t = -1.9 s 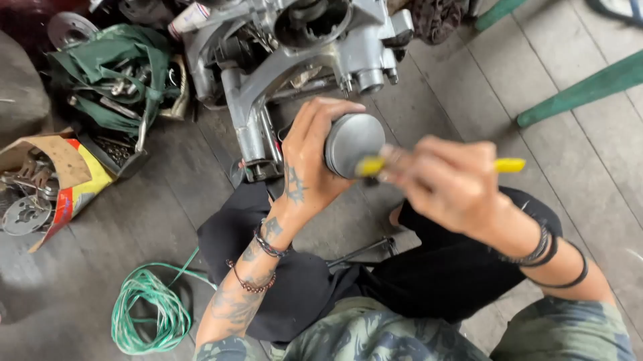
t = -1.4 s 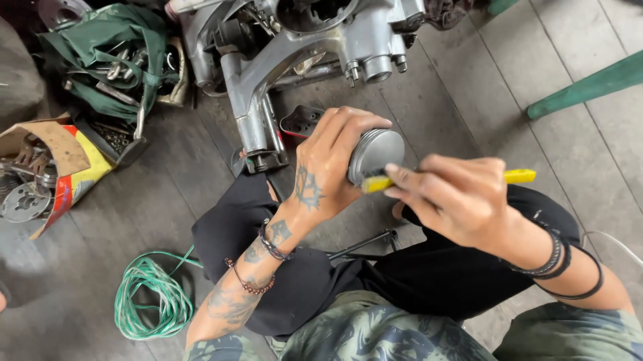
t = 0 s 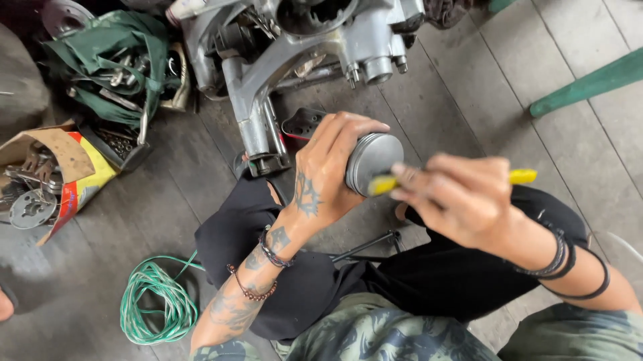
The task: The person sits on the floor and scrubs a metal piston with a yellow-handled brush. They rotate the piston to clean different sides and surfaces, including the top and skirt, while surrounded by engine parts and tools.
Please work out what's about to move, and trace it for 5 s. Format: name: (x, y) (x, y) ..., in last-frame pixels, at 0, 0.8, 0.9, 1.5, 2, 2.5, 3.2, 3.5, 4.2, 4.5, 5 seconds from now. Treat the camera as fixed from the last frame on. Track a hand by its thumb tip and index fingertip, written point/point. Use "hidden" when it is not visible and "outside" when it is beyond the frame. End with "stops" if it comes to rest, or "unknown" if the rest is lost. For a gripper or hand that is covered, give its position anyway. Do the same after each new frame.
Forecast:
gray metal piston: (375, 163) (379, 160) (378, 161) (374, 157) (370, 155) (366, 148) (392, 139) (379, 134) (392, 140) stops
yellow-handled brush: (452, 180) (463, 171) (449, 184) (447, 179) (462, 159) (449, 173) (495, 55) (496, 65) (487, 126) (474, 145) (490, 123)
left hand: (401, 182)/(385, 131) (382, 156)/(388, 126) (390, 158)/(386, 125) (368, 154)/(385, 123) (363, 157)/(380, 118) (361, 153)/(377, 113) (405, 161)/(392, 105) (409, 163)/(394, 102) (418, 168)/(405, 110) (410, 166)/(408, 112) (404, 167)/(405, 113)
right hand: (394, 189)/(398, 170) (409, 174)/(418, 186) (392, 187)/(399, 195) (392, 187)/(394, 188) (413, 157)/(410, 161) (395, 173)/(402, 182) (394, 91)/(400, 79) (399, 124)/(415, 110) (399, 174)/(411, 163) (390, 194)/(403, 180) (411, 166)/(421, 153)

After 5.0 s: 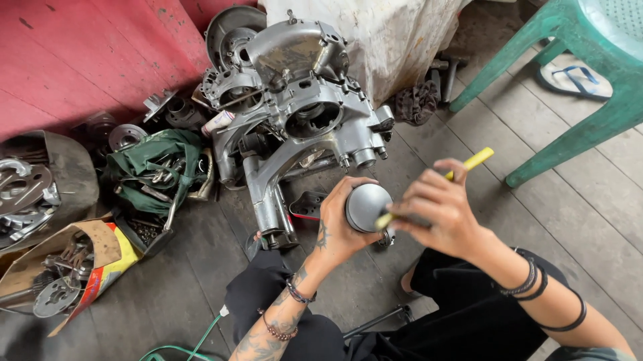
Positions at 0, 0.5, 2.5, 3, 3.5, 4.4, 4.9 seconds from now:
gray metal piston: (369, 208) (378, 217) (392, 206) (392, 207) (395, 204) (395, 190) (387, 199)
yellow-handled brush: (435, 188) (441, 184) (423, 193) (422, 192) (422, 188) (428, 170) (415, 179)
left hand: (383, 226)/(375, 185) (387, 240)/(387, 195) unknown
right hand: (384, 223)/(392, 214) (391, 208)/(404, 205) (389, 224)/(401, 186) (388, 226)/(396, 185) (392, 220)/(400, 183) (397, 201)/(399, 166) (386, 214)/(388, 173)

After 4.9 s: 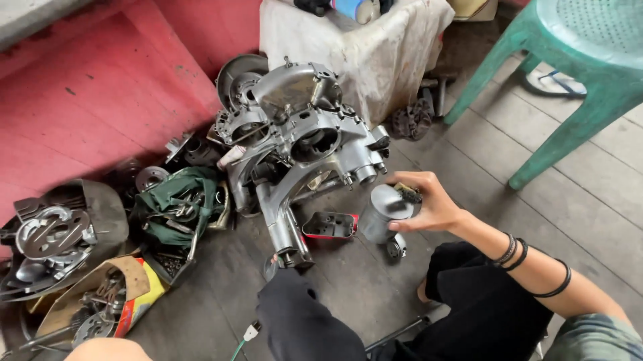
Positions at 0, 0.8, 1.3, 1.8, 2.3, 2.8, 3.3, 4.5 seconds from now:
gray metal piston: (385, 213) (387, 210) (354, 210) (357, 222) (357, 219) (357, 216) (357, 221) (363, 221)
yellow-handled brush: (408, 193) (414, 192) (418, 177) (416, 184) (413, 187) (411, 193) (421, 177) (417, 194)
right hand: (385, 226)/(384, 189) (383, 233)/(378, 187) (389, 200)/(396, 186) (389, 208)/(400, 193) (388, 215)/(398, 199) (384, 227)/(397, 206) (393, 201)/(406, 187) (399, 226)/(408, 207)

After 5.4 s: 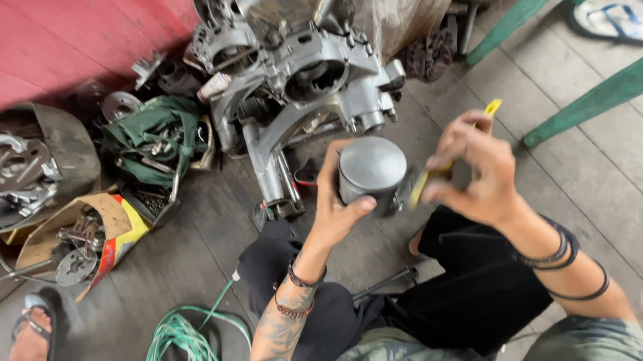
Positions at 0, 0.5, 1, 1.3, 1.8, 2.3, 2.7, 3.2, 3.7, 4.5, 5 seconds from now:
gray metal piston: (372, 175) (373, 173) (380, 175) (380, 196) (376, 182) (347, 143) (351, 159) (359, 163) stops
yellow-handled brush: (453, 154) (456, 143) (467, 140) (455, 170) (458, 141) (406, 87) (424, 134) (430, 151) (432, 155) (427, 159) (436, 148)
left hand: (380, 202)/(366, 138) (378, 181)/(371, 142) (376, 179)/(375, 142) (397, 218)/(395, 164) (376, 173)/(384, 149) (305, 121)/(346, 111) (323, 150)/(343, 119) (349, 167)/(348, 125) (344, 165)/(345, 125) (335, 161)/(339, 123) (331, 163)/(348, 124)
right hand: (420, 198)/(435, 167) (428, 179)/(440, 150) (437, 171)/(449, 147) (424, 217)/(440, 188) (415, 168)/(430, 150) (347, 125)/(372, 109) (386, 180)/(408, 149) (379, 201)/(406, 173) (379, 205)/(405, 173) (379, 209)/(405, 181) (392, 195)/(413, 166)

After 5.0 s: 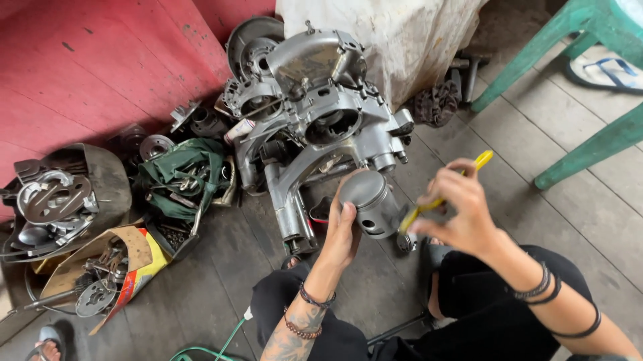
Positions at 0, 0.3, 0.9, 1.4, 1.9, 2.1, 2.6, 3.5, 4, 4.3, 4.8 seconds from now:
gray metal piston: (371, 204) (368, 203) (374, 206) (368, 202) (372, 203) (369, 200) (371, 199) (401, 266) outside outside outside
yellow-handled brush: (445, 192) (436, 203) (445, 197) (450, 181) (454, 181) (443, 191) (437, 200) (465, 238) outside outside outside
left hand: (349, 203)/(364, 169) (351, 202)/(355, 168) (356, 207)/(361, 171) (358, 206)/(356, 170) (365, 207)/(361, 173) (365, 205)/(358, 171) (363, 204)/(359, 166) (360, 268)/(407, 219) outside/(427, 334) outside/(451, 355) outside/(400, 357)
right hand: (406, 235)/(425, 208) (397, 242)/(419, 214) (403, 242)/(423, 215) (404, 219)/(430, 197) (407, 219)/(433, 196) (398, 229)/(422, 206) (403, 234)/(418, 210) (479, 233)/(453, 225) outside outside outside/(503, 348)

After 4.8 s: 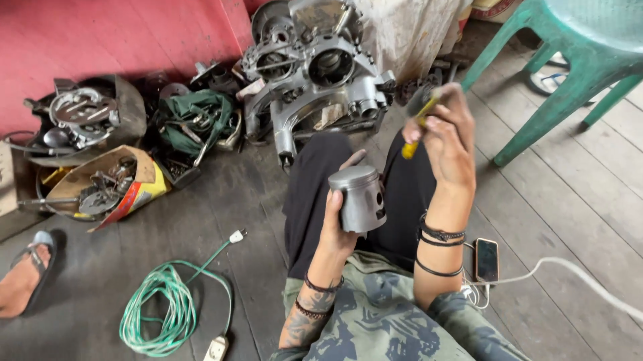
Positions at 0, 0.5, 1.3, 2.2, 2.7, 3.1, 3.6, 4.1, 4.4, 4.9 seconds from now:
gray metal piston: (358, 199) (353, 195) (354, 198) (360, 200) (350, 196) (344, 202) (344, 193) (348, 192) (352, 191) (353, 201)
yellow-handled brush: (422, 122) (506, 200) (444, 173) (430, 203) (432, 196) (446, 188) (422, 198) (433, 194) (416, 202) (426, 193)
left hand: (335, 192)/(358, 152) (324, 182)/(359, 160) (327, 195)/(360, 162) (338, 197)/(367, 162) (329, 197)/(355, 160) (331, 223)/(344, 166) (326, 192)/(341, 157) (329, 187)/(350, 157) (338, 192)/(351, 156) (334, 207)/(361, 166)
right hand: (427, 114)/(420, 105) (503, 190)/(475, 167) (430, 177)/(420, 178) (414, 211)/(417, 209) (416, 205)/(418, 203) (430, 193)/(433, 193) (406, 209)/(407, 207) (412, 201)/(416, 200) (397, 212)/(401, 210) (416, 202)/(415, 198)

